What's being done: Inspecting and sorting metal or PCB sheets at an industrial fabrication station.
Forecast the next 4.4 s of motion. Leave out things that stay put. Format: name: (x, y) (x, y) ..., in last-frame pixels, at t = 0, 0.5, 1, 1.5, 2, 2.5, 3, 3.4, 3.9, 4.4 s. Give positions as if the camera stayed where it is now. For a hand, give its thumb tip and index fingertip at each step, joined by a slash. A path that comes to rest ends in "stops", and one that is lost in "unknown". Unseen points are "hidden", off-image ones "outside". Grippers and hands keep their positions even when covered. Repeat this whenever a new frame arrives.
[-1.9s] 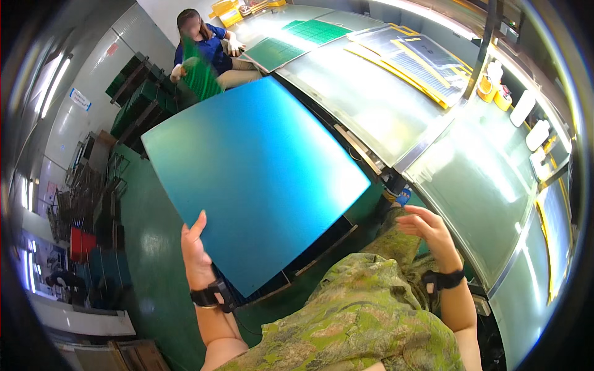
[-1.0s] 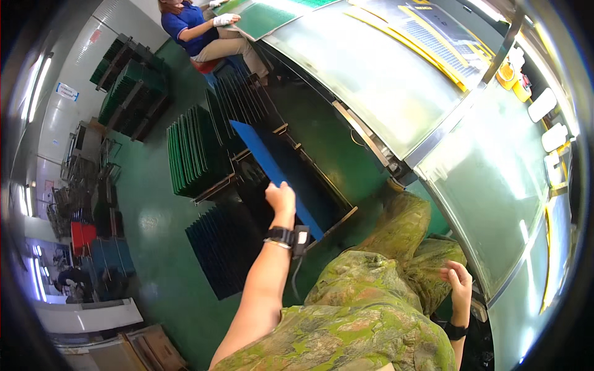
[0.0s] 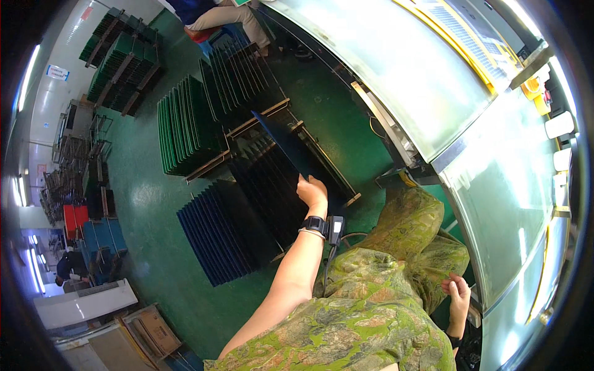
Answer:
plain blue sheet: (292, 156) (297, 151) (298, 148) (300, 152) (309, 159) (306, 165) (305, 162) (305, 163) (303, 170) (308, 170)
left hand: (310, 177)/(303, 172) (313, 174)/(307, 171) (314, 169)/(305, 166) (316, 165)/(307, 159) (329, 166)/(318, 164) (329, 169)/(324, 169) (329, 169)/(322, 173) (328, 167)/(322, 175) (331, 180)/(328, 184) (336, 179)/(328, 187)

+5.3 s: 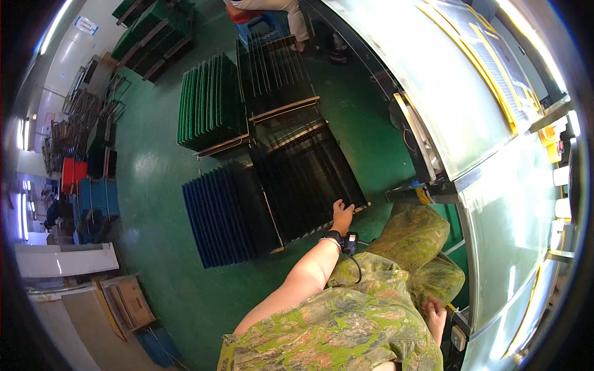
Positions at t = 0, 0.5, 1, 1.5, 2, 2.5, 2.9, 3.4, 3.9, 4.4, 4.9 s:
left hand: (355, 205)/(342, 197) (347, 205)/(326, 207) (340, 217)/(331, 208) (336, 214)/(325, 203) (301, 214)/(304, 212) (298, 219)/(294, 214) (309, 219)/(305, 215) (297, 240)/(301, 240) (291, 250)/(293, 250) (294, 251)/(296, 251) (325, 203)/(326, 208)
right hand: (432, 303)/(430, 299) (431, 304)/(429, 300) (431, 303)/(429, 299) (431, 302)/(430, 298) (432, 300)/(430, 296) (431, 300)/(430, 295) (431, 300)/(431, 295) (434, 309)/(436, 313) (435, 308)/(435, 313) (435, 304)/(436, 311) (418, 301)/(417, 304)

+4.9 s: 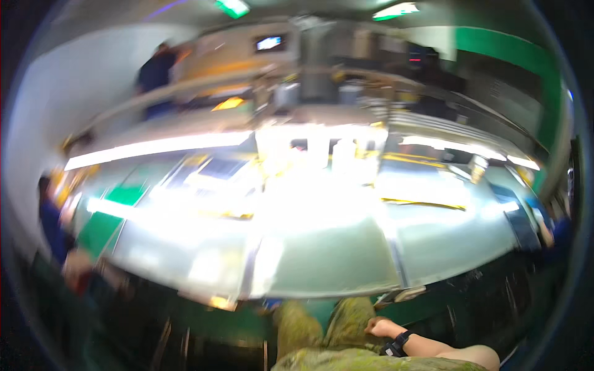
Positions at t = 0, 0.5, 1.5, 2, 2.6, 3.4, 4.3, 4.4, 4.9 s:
left hand: (242, 368)/(248, 370) (272, 326)/(269, 320) (303, 318)/(298, 321) (287, 266)/(281, 264) (273, 253)/(255, 236) stops
right hand: (364, 331)/(370, 330) (371, 354)/(377, 355) (360, 351)/(359, 349) (357, 338)/(354, 337) (363, 333)/(360, 338) stops

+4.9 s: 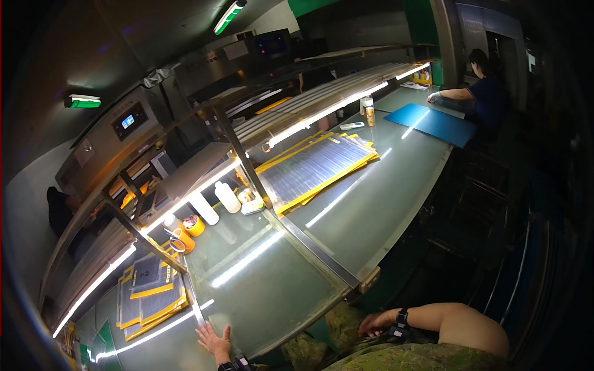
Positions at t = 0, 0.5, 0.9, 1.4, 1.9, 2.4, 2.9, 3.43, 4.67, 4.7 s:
right hand: (360, 330)/(359, 336) (362, 330)/(361, 335) (404, 237)/(403, 242) (410, 262)/(406, 260) (408, 238)/(408, 241) (436, 218)/(435, 221) (424, 207)/(428, 208) (424, 207)/(425, 207) (433, 217)/(427, 220) (436, 223)/(431, 224)

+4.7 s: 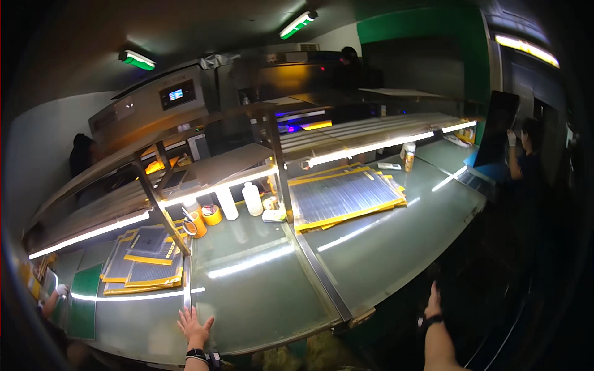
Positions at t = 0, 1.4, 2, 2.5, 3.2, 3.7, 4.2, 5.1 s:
blue panel: hidden hidden hidden hidden (331, 139) (329, 143) (371, 204) (385, 249)
transparent film with black circuit pattern: hidden hidden hidden hidden (331, 138) (329, 143) (371, 202) (386, 248)
right hand: (437, 282)/(432, 282) (341, 360)/(340, 368) (340, 361)/(339, 368) (341, 360)/(340, 370) (387, 192)/(380, 201) (340, 155)/(339, 156) (412, 256)/(409, 253) (378, 354)/(377, 356)

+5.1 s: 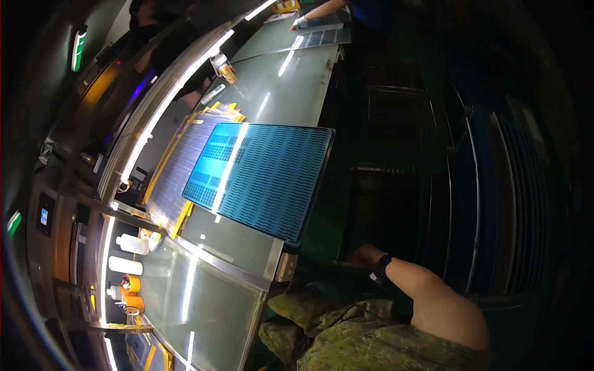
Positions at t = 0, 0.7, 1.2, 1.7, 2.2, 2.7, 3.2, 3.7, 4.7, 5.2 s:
transparent film with black circuit pattern: (260, 176) (260, 176) (260, 176) (260, 176) (260, 176) (260, 176) (260, 176) (260, 176) (250, 171) (212, 130)
plain blue sheet: hidden hidden (405, 183) (373, 89) (200, 307) (231, 324) (230, 317) (232, 316) (196, 332) (196, 332)
left hand: (201, 352)/(186, 350) (200, 353)/(186, 349) (208, 349)/(191, 343) (210, 357)/(191, 349) (209, 325)/(220, 311) outside outside outside (227, 280)/(214, 273) (279, 249)/(248, 223)
right hand: (353, 258)/(355, 259) (365, 231)/(367, 232) (417, 186)/(422, 189) (452, 171)/(447, 161) (291, 286)/(282, 270) (292, 234)/(294, 230) (302, 250)/(292, 234) (308, 257)/(297, 241) (282, 197)/(285, 200) (220, 144)/(212, 150)

